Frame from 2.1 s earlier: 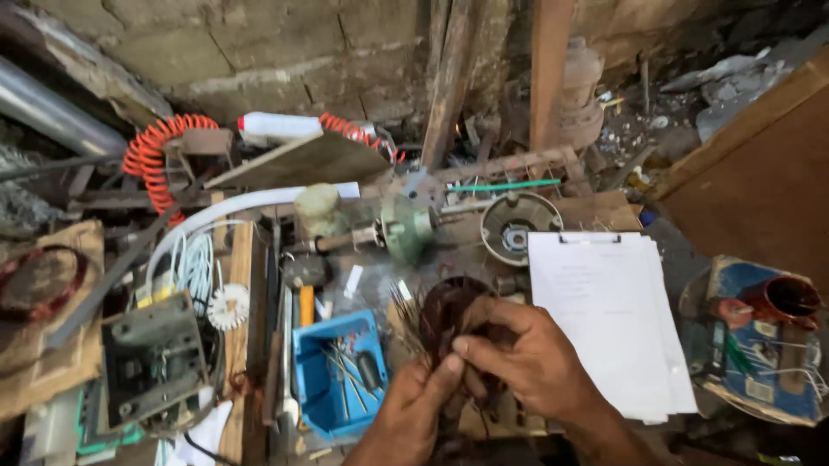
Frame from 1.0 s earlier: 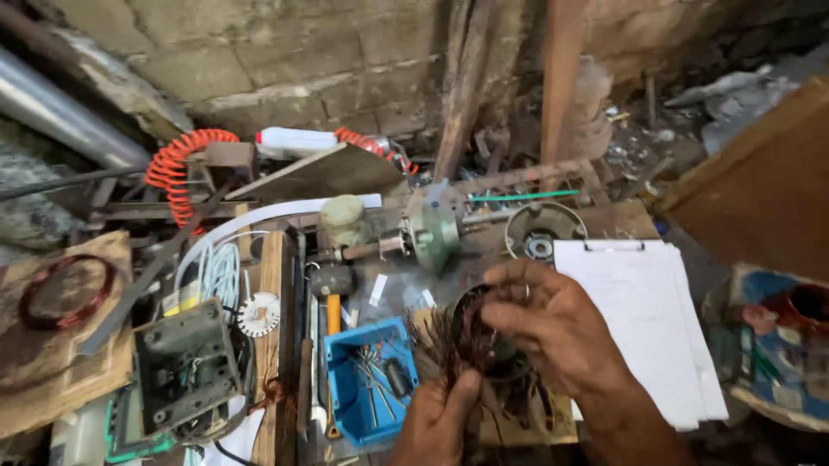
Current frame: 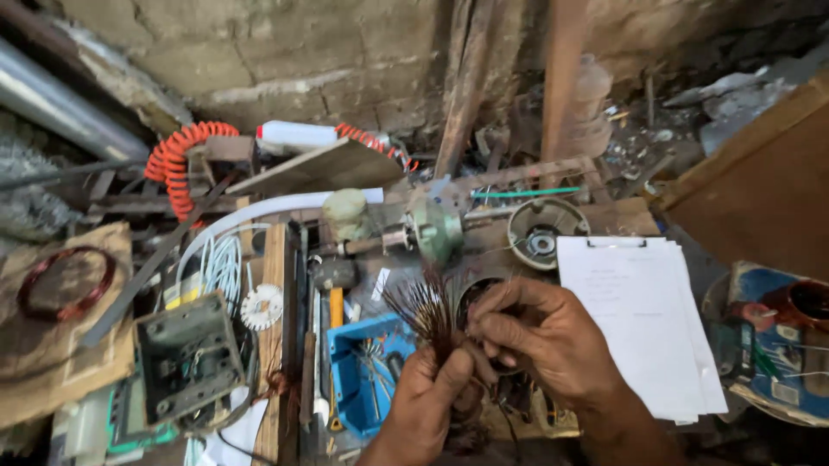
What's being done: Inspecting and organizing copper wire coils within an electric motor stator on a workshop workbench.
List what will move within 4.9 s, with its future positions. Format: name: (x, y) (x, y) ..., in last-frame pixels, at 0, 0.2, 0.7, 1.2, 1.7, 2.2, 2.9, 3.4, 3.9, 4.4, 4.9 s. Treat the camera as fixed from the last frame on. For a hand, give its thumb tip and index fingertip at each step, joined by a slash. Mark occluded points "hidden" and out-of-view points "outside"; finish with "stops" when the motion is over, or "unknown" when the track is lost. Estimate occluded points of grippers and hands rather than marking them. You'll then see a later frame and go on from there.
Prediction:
bundle of copper wire strands: (443, 339) (437, 343) (438, 341) (428, 338) (426, 339) (442, 343) (431, 337) (430, 336) (427, 336) (423, 335) (430, 338)
left hand: (464, 355)/(485, 381) (461, 355)/(485, 386) (458, 351)/(482, 386) (451, 346)/(478, 381) (448, 345)/(472, 375) (467, 355)/(483, 379) (451, 343)/(476, 380) (449, 342)/(476, 378) (444, 344)/(473, 381) (440, 340)/(471, 378) (448, 345)/(472, 385)
right hand: (485, 322)/(484, 322) (480, 327)/(481, 322) (471, 332)/(475, 324) (468, 331)/(459, 320) (467, 329)/(469, 323) (468, 336)/(468, 328) (465, 332)/(465, 325) (467, 326)/(452, 299) (487, 310)/(486, 307) (475, 324)/(488, 321) (457, 333)/(450, 323)

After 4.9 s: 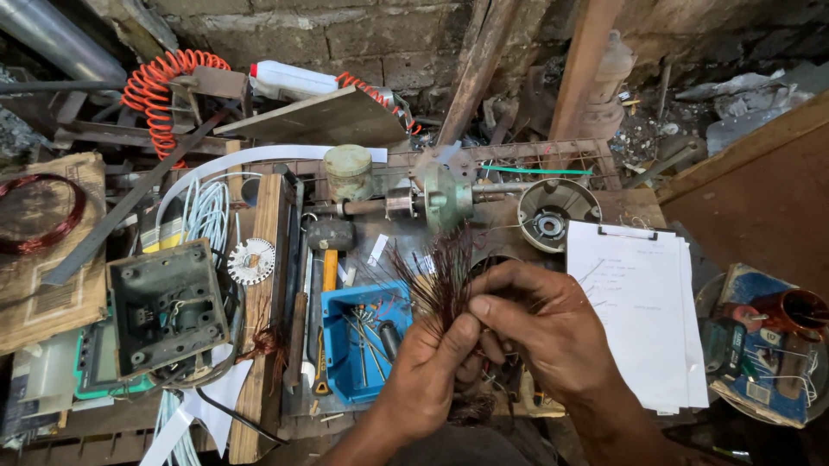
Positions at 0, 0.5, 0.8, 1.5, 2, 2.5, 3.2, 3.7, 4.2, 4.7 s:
bundle of copper wire strands: (449, 312) (448, 310) (446, 308) (458, 313) (451, 313) (436, 306) (447, 329) (439, 326) (438, 319) (432, 317)
left hand: (469, 321)/(488, 363) (464, 320)/(487, 362) (465, 316)/(484, 358) (477, 325)/(495, 365) (471, 320)/(492, 364) (468, 308)/(474, 338) (475, 338)/(482, 323) (475, 342)/(467, 315) (473, 328)/(463, 326) (466, 330)/(465, 336)
right hand: (480, 309)/(473, 298) (483, 306)/(484, 303) (502, 314)/(508, 300) (488, 307)/(490, 297) (497, 309)/(496, 306) (522, 324)/(561, 286) (496, 328)/(502, 348) (495, 341)/(483, 350) (498, 344)/(502, 349) (487, 343)/(501, 368)

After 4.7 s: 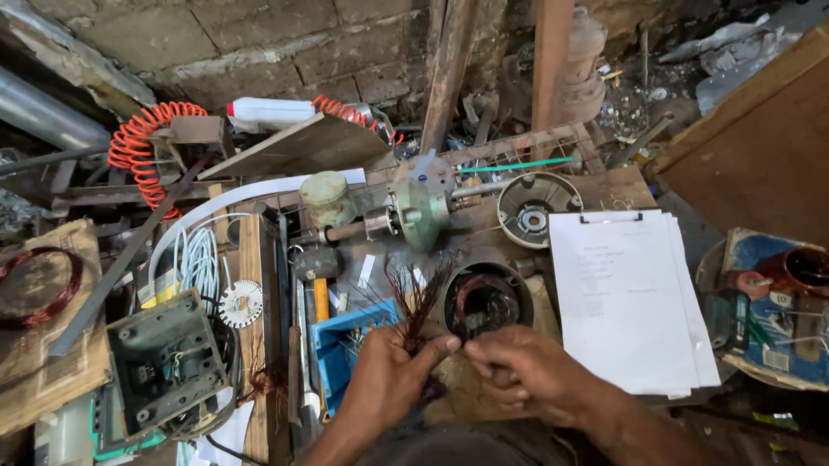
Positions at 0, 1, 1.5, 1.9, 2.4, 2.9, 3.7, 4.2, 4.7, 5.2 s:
bundle of copper wire strands: (413, 335) (404, 323) (460, 354) (445, 344) (422, 321) (429, 313) (425, 325) (422, 327) (418, 324) (407, 323)
left hand: (447, 344)/(448, 349) (429, 337)/(437, 332) (481, 396)/(484, 412) (475, 372)/(475, 397) (424, 339)/(449, 346) (441, 329)/(456, 343) (442, 332)/(451, 365) (436, 332)/(453, 358) (426, 330)/(448, 357) (417, 326)/(442, 351)
right hand: (471, 353)/(489, 377) (471, 338)/(475, 342) (439, 289)/(446, 291) (425, 286)/(454, 292) (456, 305)/(447, 290) (445, 315)/(440, 308) (454, 317)/(454, 314) (451, 312)/(454, 308) (452, 317)/(459, 315) (450, 313)/(453, 306)

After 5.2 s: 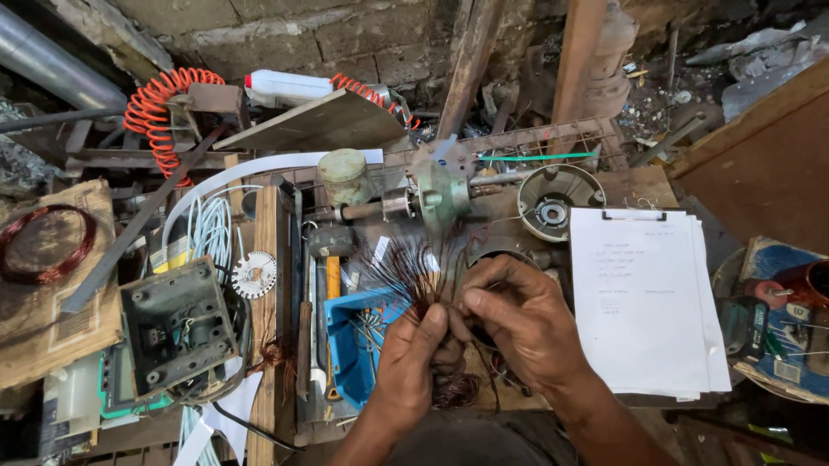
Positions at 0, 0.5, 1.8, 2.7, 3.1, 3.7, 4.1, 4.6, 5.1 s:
left hand: (435, 311)/(458, 339) (443, 315)/(462, 337) (450, 321)/(470, 356) (435, 313)/(462, 346) (443, 315)/(468, 348) (447, 317)/(468, 348) (446, 314)/(467, 346) (454, 322)/(474, 358) (453, 322)/(473, 358)
right hand: (472, 300)/(476, 294) (468, 304)/(468, 277) (469, 308)/(470, 304) (467, 308)/(471, 300) (479, 305)/(478, 280) (462, 300)/(466, 294) (475, 308)/(484, 299) (468, 305)/(464, 296) (470, 304)/(469, 295)

